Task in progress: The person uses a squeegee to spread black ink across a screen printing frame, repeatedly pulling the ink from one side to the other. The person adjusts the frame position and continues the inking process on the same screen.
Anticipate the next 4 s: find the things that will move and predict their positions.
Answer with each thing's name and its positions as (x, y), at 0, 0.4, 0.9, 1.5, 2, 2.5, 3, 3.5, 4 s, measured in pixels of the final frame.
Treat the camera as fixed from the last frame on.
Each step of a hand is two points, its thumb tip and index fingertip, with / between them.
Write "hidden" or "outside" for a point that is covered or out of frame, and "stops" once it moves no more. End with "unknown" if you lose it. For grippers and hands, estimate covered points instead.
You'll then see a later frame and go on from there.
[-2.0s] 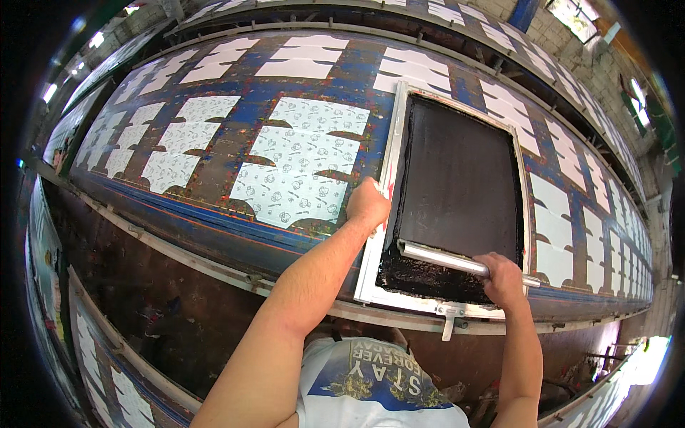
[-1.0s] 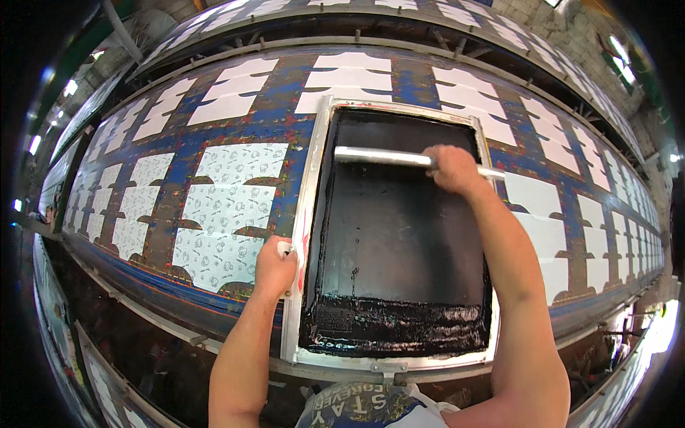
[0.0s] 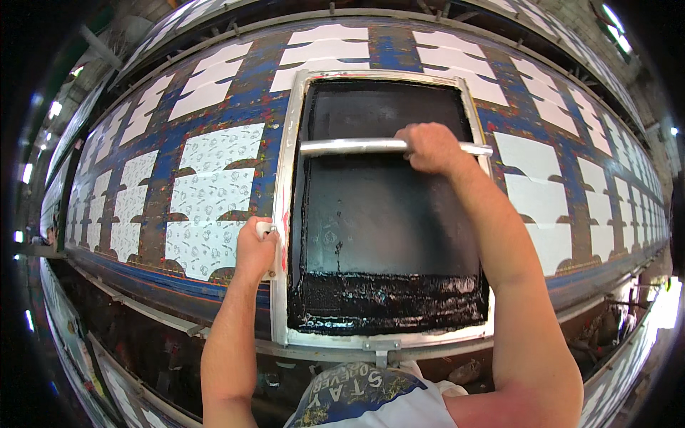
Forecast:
aluminum screen printing frame: (385, 193) (385, 193) (385, 193) (392, 193) (397, 202) (394, 196) (431, 192) (516, 192) (541, 200)
metal-handled squeegee: (398, 147) (404, 261) (405, 304) (400, 337) (387, 324) (393, 335) (423, 338) (515, 314) (543, 309)
left hand: (273, 233)/(270, 224) (279, 222)/(275, 213) (282, 214)/(280, 205) (271, 213)/(268, 204) (263, 213)/(256, 212) (262, 222)/(262, 221) (267, 208)/(269, 213) (408, 203)/(402, 204) (470, 215)/(462, 215)
right hand: (415, 152)/(405, 144) (423, 266)/(409, 253) (421, 312)/(407, 299) (417, 355)/(406, 335) (491, 306)/(492, 289) (491, 306)/(489, 294) (518, 301)/(517, 288) (567, 279)/(563, 274) (580, 276)/(577, 272)

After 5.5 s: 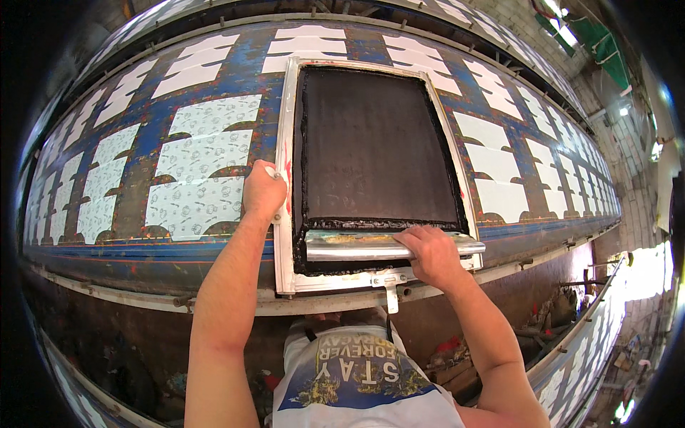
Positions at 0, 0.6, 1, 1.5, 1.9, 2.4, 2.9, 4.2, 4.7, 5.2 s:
aluminum screen printing frame: (375, 160) (370, 157) (370, 157) (370, 157) (370, 157) (370, 157) (370, 157) (377, 162) (396, 157) (461, 152)
metal-handled squeegee: (396, 247) (391, 139) (373, 79) (369, 74) (379, 121) (399, 235) (409, 241) (392, 279) (405, 277) (479, 255)
left hand: (277, 176)/(271, 168) (272, 184)/(265, 176) (268, 195)/(263, 186) (265, 198)/(263, 188) (266, 192)/(261, 184) (271, 178)/(264, 172) (272, 173)/(267, 165) (256, 177)/(252, 180) (253, 169)/(253, 174) (366, 145)/(361, 151)
right hand: (416, 253)/(400, 237) (399, 149)/(393, 140) (379, 88)/(373, 79) (377, 80)/(368, 72) (389, 125)/(381, 119) (414, 237)/(400, 224) (423, 249)/(411, 238) (466, 251)/(463, 244) (487, 241)/(481, 236) (522, 228)/(518, 226)

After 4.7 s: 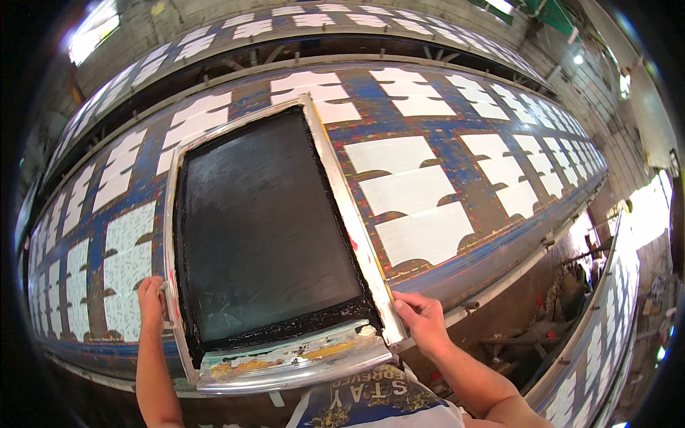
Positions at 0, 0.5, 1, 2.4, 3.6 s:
aluminum screen printing frame: (268, 235) (351, 198) (405, 192) (405, 197) (392, 204)
metal-handled squeegee: (296, 362) (396, 318) (452, 297) (460, 263) (389, 130)
left hand: (158, 278)/(162, 280) (223, 240)/(225, 244) (307, 233)/(306, 235) (328, 241)/(319, 231) (330, 253)/(321, 246)
right hand: (397, 304)/(392, 296) (465, 259)/(462, 256) (496, 244)/(493, 243) (471, 264)/(459, 256) (398, 136)/(389, 129)

